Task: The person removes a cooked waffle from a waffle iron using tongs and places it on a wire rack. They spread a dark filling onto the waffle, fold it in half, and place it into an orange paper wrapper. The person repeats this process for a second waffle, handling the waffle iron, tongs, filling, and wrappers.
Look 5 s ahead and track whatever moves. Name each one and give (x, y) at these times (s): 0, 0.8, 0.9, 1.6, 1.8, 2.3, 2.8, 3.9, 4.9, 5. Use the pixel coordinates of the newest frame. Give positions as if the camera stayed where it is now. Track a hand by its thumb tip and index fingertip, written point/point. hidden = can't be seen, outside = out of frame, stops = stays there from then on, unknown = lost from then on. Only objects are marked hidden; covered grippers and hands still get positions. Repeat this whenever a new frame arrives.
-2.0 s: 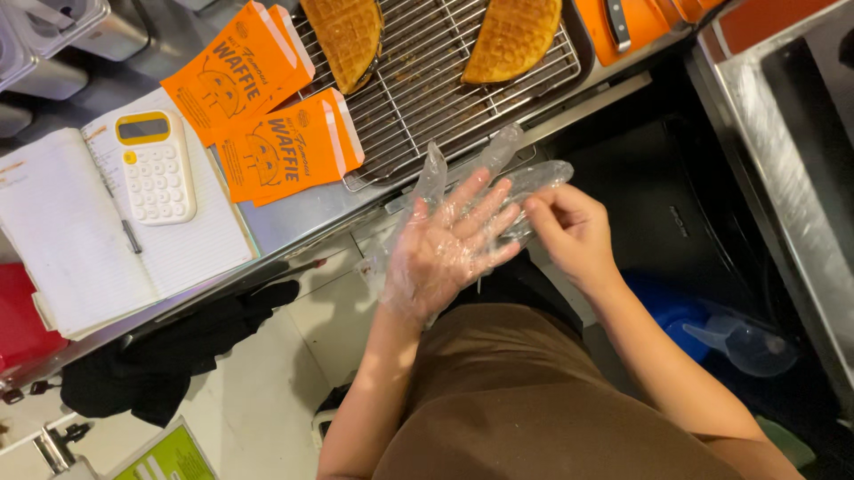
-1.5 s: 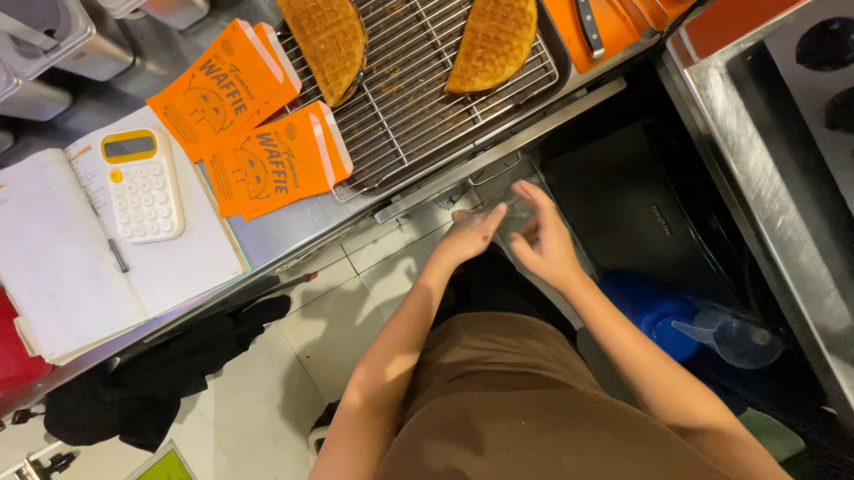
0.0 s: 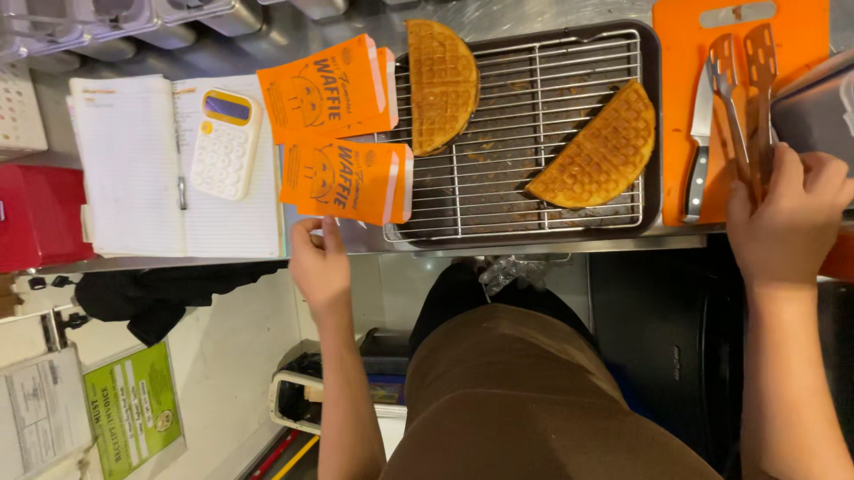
metal tongs: (745, 113) (724, 161) (636, 186) (390, 274) (393, 273) (421, 286) (481, 367) (452, 245) (418, 195) (425, 218)
folded waffle: (440, 84) (440, 84) (440, 84) (440, 84) (440, 84) (440, 84) (440, 84) (440, 84) (437, 124) (442, 155)
orange paper waffle wrapper: (344, 180) (326, 200) (320, 207) (279, 221) (258, 211) (315, 162) (382, 262) (249, 181) stops
left hand: (335, 215)/(324, 223) (326, 234)/(324, 218) (317, 236)/(320, 222) (289, 238)/(289, 226) (285, 231)/(284, 207) (332, 215)/(330, 168) (345, 330)/(277, 196) (221, 177)/(235, 130) (226, 178)/(248, 140) (226, 178)/(247, 140)
right hand: (750, 199)/(779, 167) (713, 243)/(735, 211) (655, 260)/(664, 226) (455, 289)/(457, 270) (469, 298)/(460, 281) (488, 308)/(477, 288) (495, 320)/(480, 314) (504, 276)/(493, 279) (503, 248)/(519, 232) (514, 268)/(532, 247)

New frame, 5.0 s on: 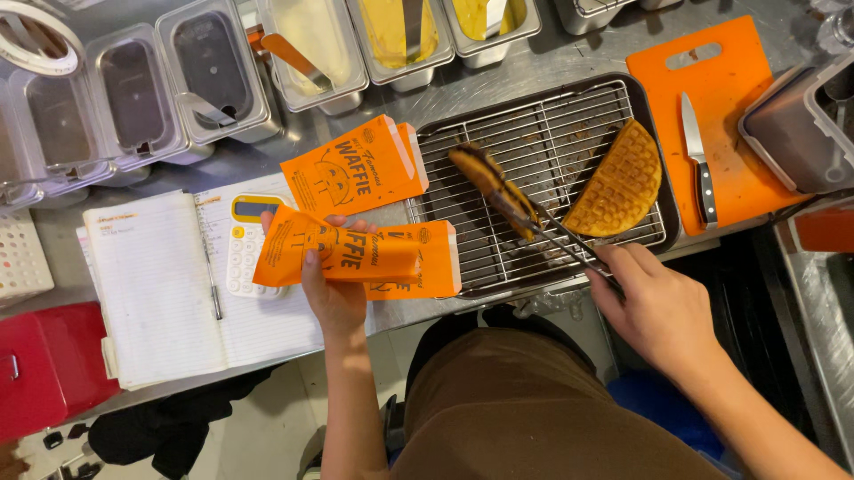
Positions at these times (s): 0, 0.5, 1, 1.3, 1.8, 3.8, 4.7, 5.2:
metal tongs: (560, 237) (536, 224) (529, 235) (541, 260) (579, 273) (622, 246) (600, 256) (507, 259)
folded waffle: (494, 191) (480, 191) (501, 208) (517, 234) (571, 261) hidden hidden hidden
folded waffle: (618, 183) (618, 183) (618, 183) (618, 183) (618, 183) (618, 183) (532, 167) (473, 163)
orange paper waffle wrapper: (336, 251) (348, 238) (301, 194) (343, 162) (466, 199) hidden hidden hidden
left hand: (308, 252)/(308, 214) (320, 241)/(281, 196) (261, 230)/(177, 175) (301, 206)/(230, 99) (333, 231)/(334, 103) outside (355, 227)/(373, 210) (361, 230)/(379, 215)
right hand: (585, 274)/(596, 252) (546, 247)/(555, 219) (576, 268)/(563, 258) (587, 287)/(574, 288) (614, 291)/(603, 295) (633, 274)/(617, 287) (627, 297)/(638, 285) (533, 279)/(520, 295)

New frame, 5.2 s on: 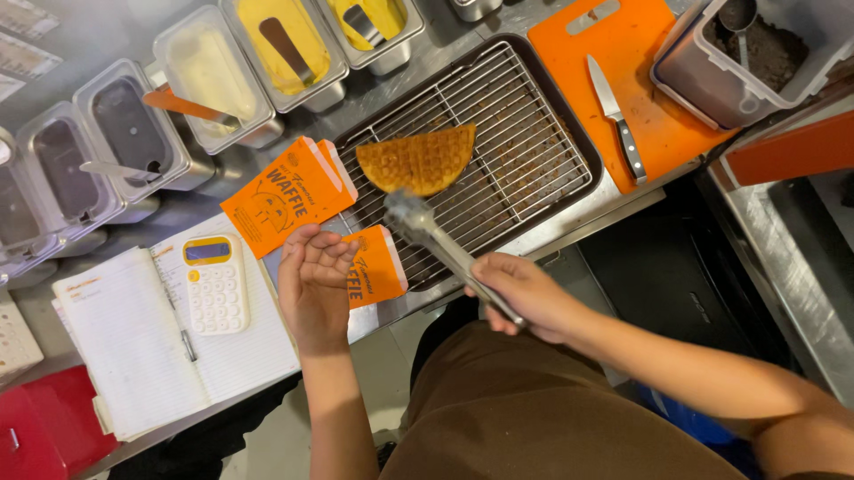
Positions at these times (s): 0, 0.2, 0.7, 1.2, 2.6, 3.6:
metal tongs: (451, 253) (511, 242) (505, 203) (540, 184) (483, 203) (538, 163)
folded waffle: (416, 159) (416, 159) (416, 159) (416, 159) (412, 221) (496, 179)
orange paper waffle wrapper: (371, 267) (371, 267) (371, 267) (371, 267) (296, 265) (454, 239)
left hand: (295, 248)/(312, 231) (277, 267)/(293, 248) (269, 293)/(282, 275) (260, 294)/(272, 277) (355, 248)/(354, 255) (434, 254)/(407, 144)
right hand: (478, 269)/(470, 287) (536, 251)/(533, 270) (532, 198)/(545, 221) (577, 188)/(579, 199) (530, 207)/(519, 207) (547, 184)/(532, 163)

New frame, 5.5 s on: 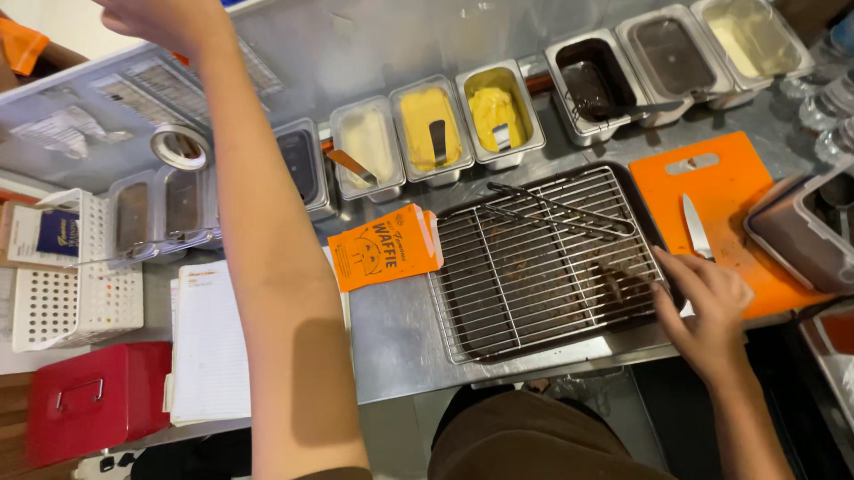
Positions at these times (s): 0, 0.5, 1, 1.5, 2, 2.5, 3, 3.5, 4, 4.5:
right hand: (656, 290)/(660, 254) (683, 295)/(683, 271) (628, 352)/(633, 328) (636, 359)/(647, 345) (748, 290)/(779, 266) (740, 257)/(747, 254) (748, 257)/(756, 235) (607, 351)/(621, 299) (588, 351)/(587, 339) (526, 393)/(516, 320)

